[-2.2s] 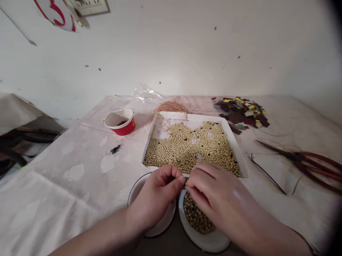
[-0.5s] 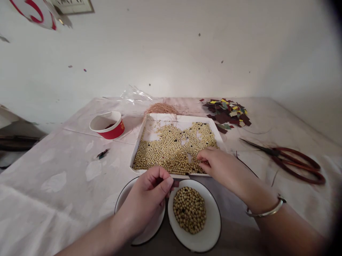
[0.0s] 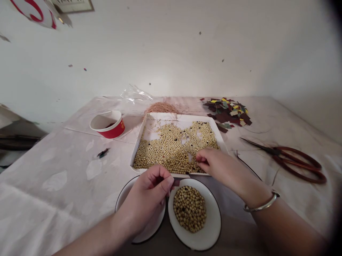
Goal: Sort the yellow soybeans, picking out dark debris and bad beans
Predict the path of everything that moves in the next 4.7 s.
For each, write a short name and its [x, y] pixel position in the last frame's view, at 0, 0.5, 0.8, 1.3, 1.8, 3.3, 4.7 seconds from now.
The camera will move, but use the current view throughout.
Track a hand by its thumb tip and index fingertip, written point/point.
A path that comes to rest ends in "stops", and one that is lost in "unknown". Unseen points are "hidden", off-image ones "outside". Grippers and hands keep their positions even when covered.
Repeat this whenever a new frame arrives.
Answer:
right hand: [202, 163]/[199, 165] [202, 163]/[201, 166] [201, 159]/[202, 163] [182, 186]/[183, 192] [180, 186]/[177, 184] [183, 187]/[180, 188] [178, 184]/[178, 187]

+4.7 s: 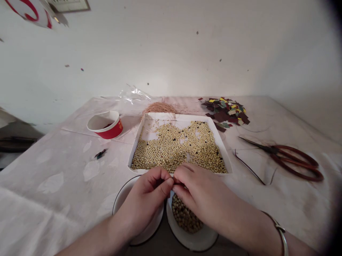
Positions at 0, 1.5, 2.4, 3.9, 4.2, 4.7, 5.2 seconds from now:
right hand: [177, 185]/[177, 187] [175, 189]/[176, 188] [176, 190]/[175, 187] [178, 193]/[175, 187] [176, 186]/[177, 188] [176, 192]/[175, 188] [175, 180]/[180, 187]

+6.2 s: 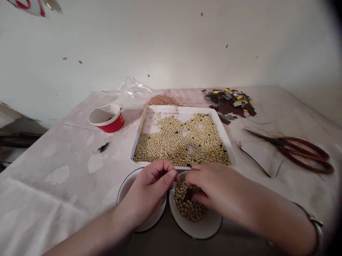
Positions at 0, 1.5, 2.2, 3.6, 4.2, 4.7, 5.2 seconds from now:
small dark red scrap: [189, 193] [178, 181] [176, 175] [181, 182] [180, 181] [180, 180] [173, 180]
left hand: [176, 171]/[176, 181] [182, 184]/[181, 185] [178, 180]/[175, 188] [177, 181]/[174, 189] [176, 180]/[174, 187] [177, 180]/[175, 187] [178, 175]/[174, 184]
right hand: [199, 193]/[195, 193] [188, 185]/[184, 187] [184, 185]/[184, 184] [205, 145]/[204, 147] [204, 143]/[203, 146] [203, 150]/[200, 152] [177, 182]/[180, 188]

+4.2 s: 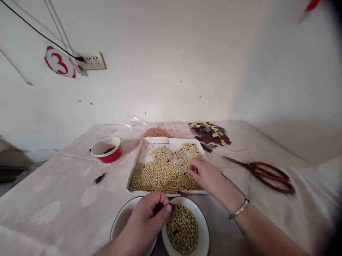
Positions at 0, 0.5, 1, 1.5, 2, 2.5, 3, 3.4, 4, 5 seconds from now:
small dark red scrap: [172, 207] [172, 206] [166, 204] [165, 205] [165, 202] [165, 201] [165, 201] [167, 199] stops
left hand: [168, 205]/[167, 214] [169, 205]/[168, 213] [169, 199]/[166, 209] [167, 197]/[164, 208] [166, 196]/[163, 208] [166, 196]/[164, 208] [166, 195]/[164, 208] [166, 196]/[164, 205] stops
right hand: [192, 170]/[191, 173] [192, 177]/[190, 179] [168, 204]/[170, 209] [167, 200]/[170, 205] [168, 197]/[172, 204] [169, 197]/[173, 203] [167, 204]/[170, 207] [180, 200]/[183, 206] [198, 180]/[197, 183] [197, 181]/[195, 183]

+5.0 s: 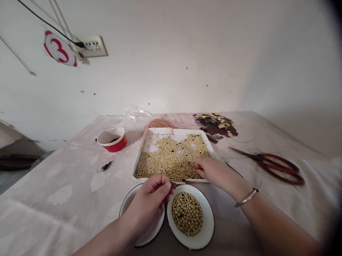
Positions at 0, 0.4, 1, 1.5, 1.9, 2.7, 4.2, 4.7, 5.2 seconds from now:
right hand: [201, 170]/[199, 172] [201, 168]/[199, 171] [176, 187]/[177, 191] [176, 186]/[177, 191] [176, 187]/[177, 191] [177, 185]/[179, 190] [198, 169]/[198, 172] stops

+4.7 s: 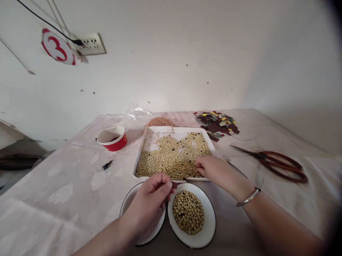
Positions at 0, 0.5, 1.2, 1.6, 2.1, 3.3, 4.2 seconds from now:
right hand: [201, 168]/[200, 170] [201, 168]/[199, 170] [204, 168]/[202, 170] [202, 170]/[202, 171] [198, 173]/[198, 175] [174, 186]/[174, 189] [177, 184]/[176, 188]

